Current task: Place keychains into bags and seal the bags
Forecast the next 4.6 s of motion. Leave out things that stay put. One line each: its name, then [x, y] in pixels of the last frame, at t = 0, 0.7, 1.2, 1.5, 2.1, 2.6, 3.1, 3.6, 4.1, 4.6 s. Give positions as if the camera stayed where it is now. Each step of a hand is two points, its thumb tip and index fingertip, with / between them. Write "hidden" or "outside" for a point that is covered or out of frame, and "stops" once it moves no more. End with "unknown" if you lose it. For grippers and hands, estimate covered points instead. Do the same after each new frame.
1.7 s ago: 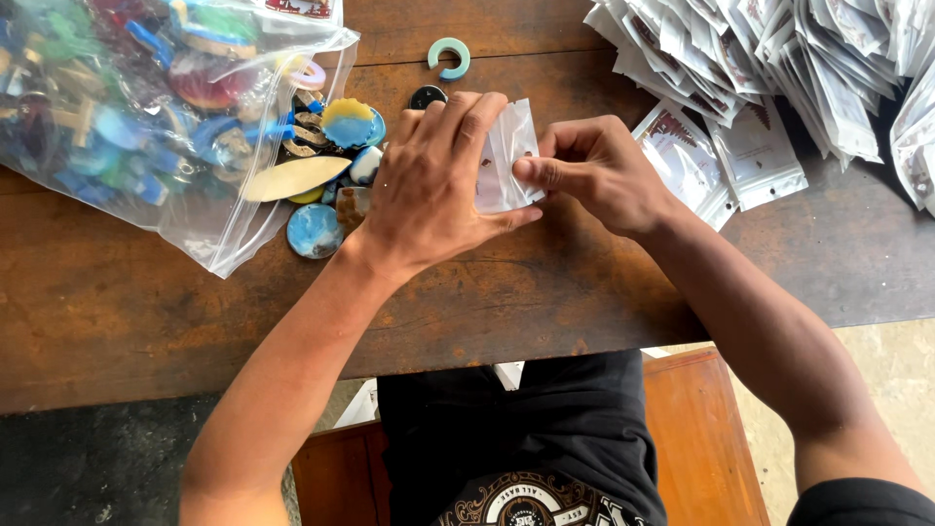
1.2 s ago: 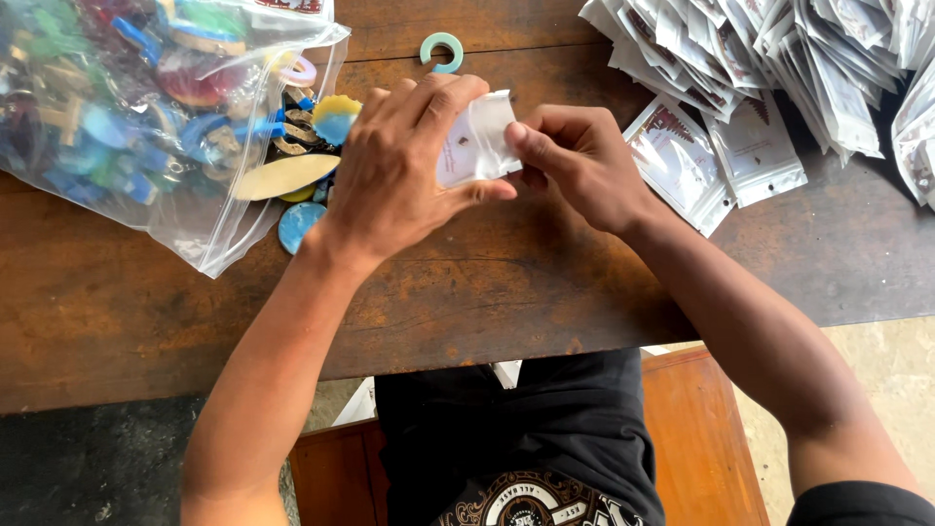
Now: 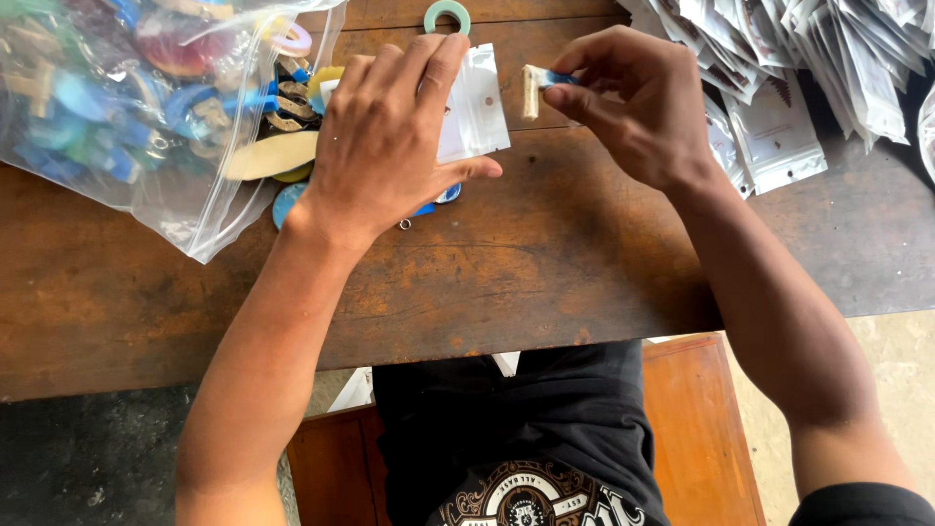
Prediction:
white printed zip pouch (first): [456, 105] [490, 136] [494, 136] [496, 136] [501, 160] [499, 165] [507, 129] [515, 150] [519, 152] [515, 129]
blue and wood letter keychain: [541, 85] [513, 117] [503, 118] [499, 118] hidden hidden [510, 116] [527, 144] [527, 135] [522, 111]
left hand: [500, 181]/[462, 41] [548, 206]/[500, 71] [554, 203]/[506, 67] [558, 204]/[507, 68] [564, 233]/[539, 98] [556, 235]/[543, 104] [513, 141]/[473, 38] [503, 183]/[492, 76] [505, 169]/[507, 92] [488, 140]/[497, 81]
right hand: [537, 95]/[555, 78] [539, 125]/[541, 90] [550, 130]/[558, 79] [554, 126]/[573, 81] [527, 170]/[527, 178] [517, 154]/[516, 165] [541, 122]/[528, 113] [522, 177]/[531, 143] [512, 158]/[543, 157] [556, 113]/[542, 111]

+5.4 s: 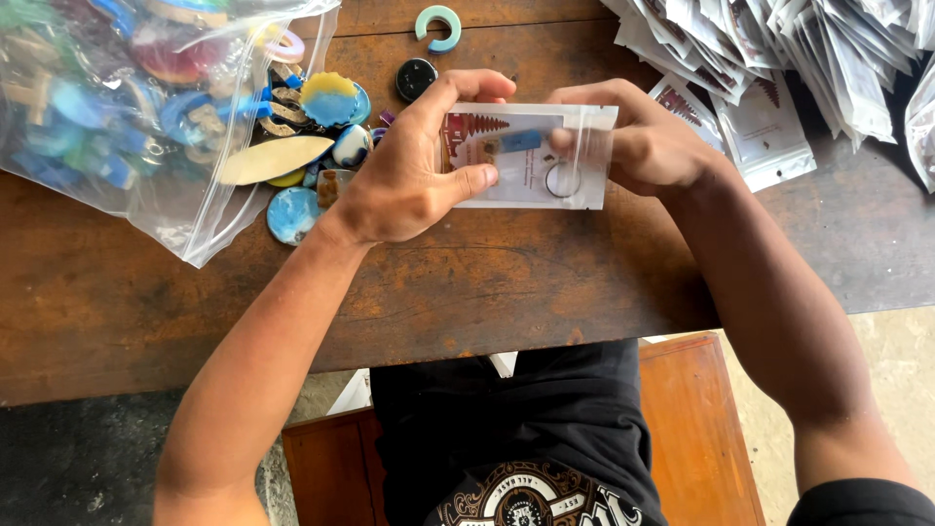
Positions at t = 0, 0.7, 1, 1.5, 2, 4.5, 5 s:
white printed zip pouch (first): [523, 155] [515, 160] [520, 151] [523, 132] [506, 202] hidden hidden
blue and wood letter keychain: [514, 142] [491, 156] [489, 146] [506, 167] [492, 229] hidden hidden
left hand: [494, 177]/[507, 95] [484, 172]/[503, 93] [489, 168]/[494, 92] [503, 168]/[493, 159] [512, 145]/[484, 157] unknown
right hand: [549, 139]/[550, 156] [516, 160]/[535, 158] [525, 145]/[541, 154] [543, 93]/[559, 116] [503, 159]/[538, 177] unknown

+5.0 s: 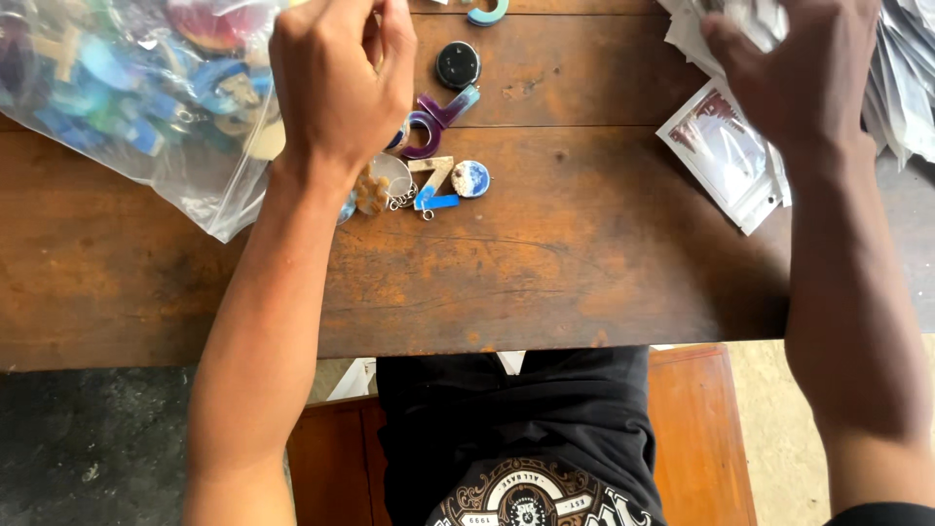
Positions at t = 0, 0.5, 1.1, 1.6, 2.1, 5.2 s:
white printed zip pouch (second): hidden hidden [588, 200] [558, 182] [556, 182] hidden
clear and brown heart keychain: [383, 184] [383, 184] [383, 184] [383, 184] [383, 184] [423, 139]
left hand: outside/[367, 53] [451, 33]/[455, 62] [583, 190]/[612, 130] [584, 202]/[593, 104] [586, 226]/[583, 110] unknown

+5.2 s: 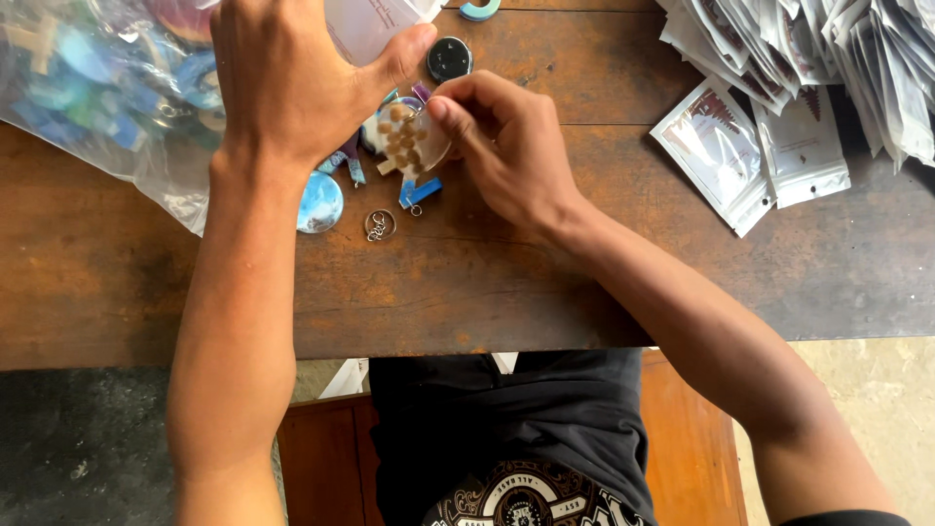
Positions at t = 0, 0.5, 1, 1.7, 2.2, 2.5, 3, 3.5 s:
white printed zip pouch (second): hidden hidden [415, 39] [473, 87] [483, 105] [495, 111] [500, 117] [503, 125]
clear and brown heart keychain: [411, 137] [425, 112] [523, 34] [497, 93] [493, 117] [496, 129] [500, 137] [490, 146]
right hand: [429, 106]/[431, 112] [446, 100]/[450, 88] [546, 11]/[540, 3] [514, 79]/[523, 25] [518, 94]/[508, 76] [513, 101]/[499, 84] [526, 130]/[496, 110] [513, 127]/[504, 123]

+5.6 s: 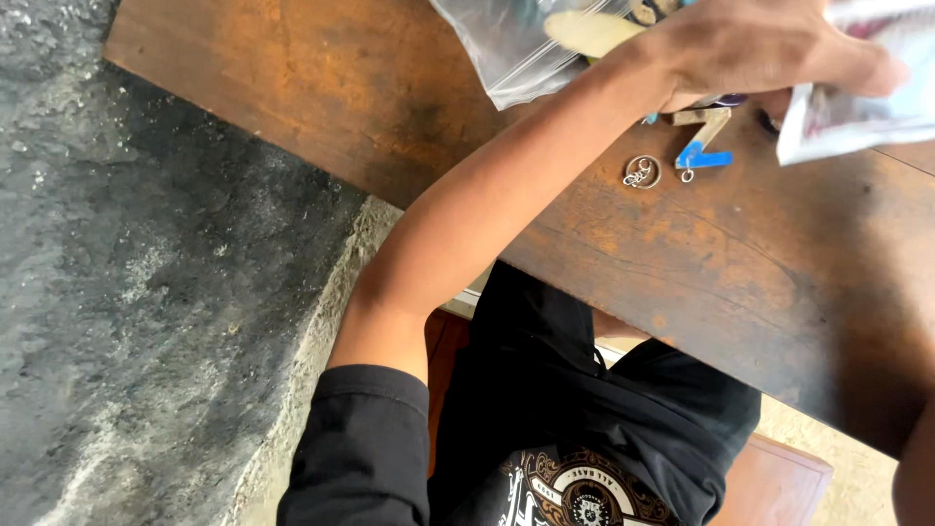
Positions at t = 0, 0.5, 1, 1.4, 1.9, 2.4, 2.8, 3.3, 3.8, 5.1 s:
white printed zip pouch (second): [862, 88] [733, 151] [772, 156] [773, 159] [765, 178] [782, 162] [808, 80] outside outside outside
clear and brown heart keychain: hidden [719, 174] [753, 186] [735, 194] [730, 213] [740, 196] [759, 126] outside outside outside
left hand: [891, 97]/[860, 118] [808, 80]/[764, 62] [836, 86]/[799, 78] [815, 104]/[769, 95] [777, 117]/[742, 117] [775, 102]/[757, 113] outside/[784, 17] outside outside outside

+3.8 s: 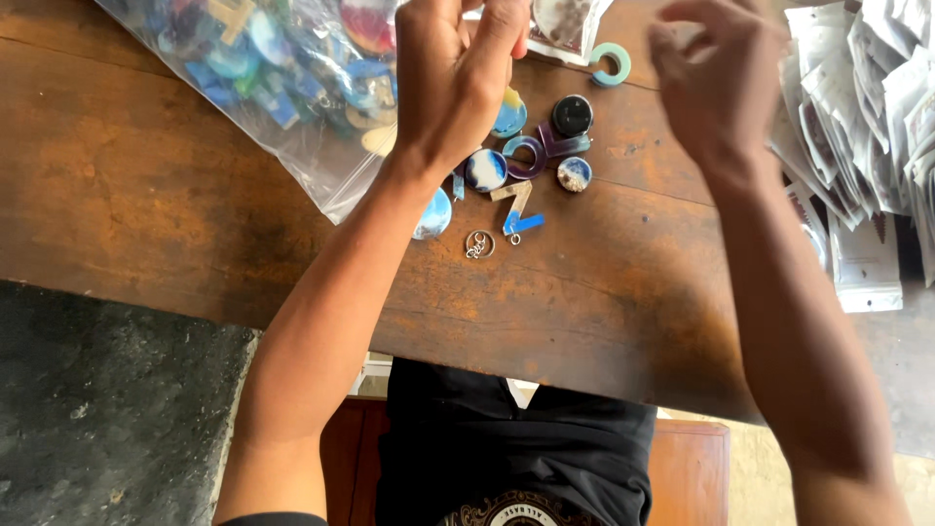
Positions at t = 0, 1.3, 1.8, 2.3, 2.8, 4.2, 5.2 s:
white printed zip pouch (third): hidden [910, 75] [724, 106] [642, 128] [632, 110] [640, 196] outside
left hand: outside/[508, 51] [579, 41]/[577, 60] [639, 102]/[649, 88] [624, 109]/[578, 133] [670, 198]/[621, 189] [627, 285]/[692, 135] [509, 14]/outside
right hand: [656, 25]/[660, 16] outside/[928, 86] [784, 145]/[775, 136] [692, 147]/[751, 114] [653, 193]/[646, 202] [668, 196]/[687, 234] [554, 140]/[560, 114]

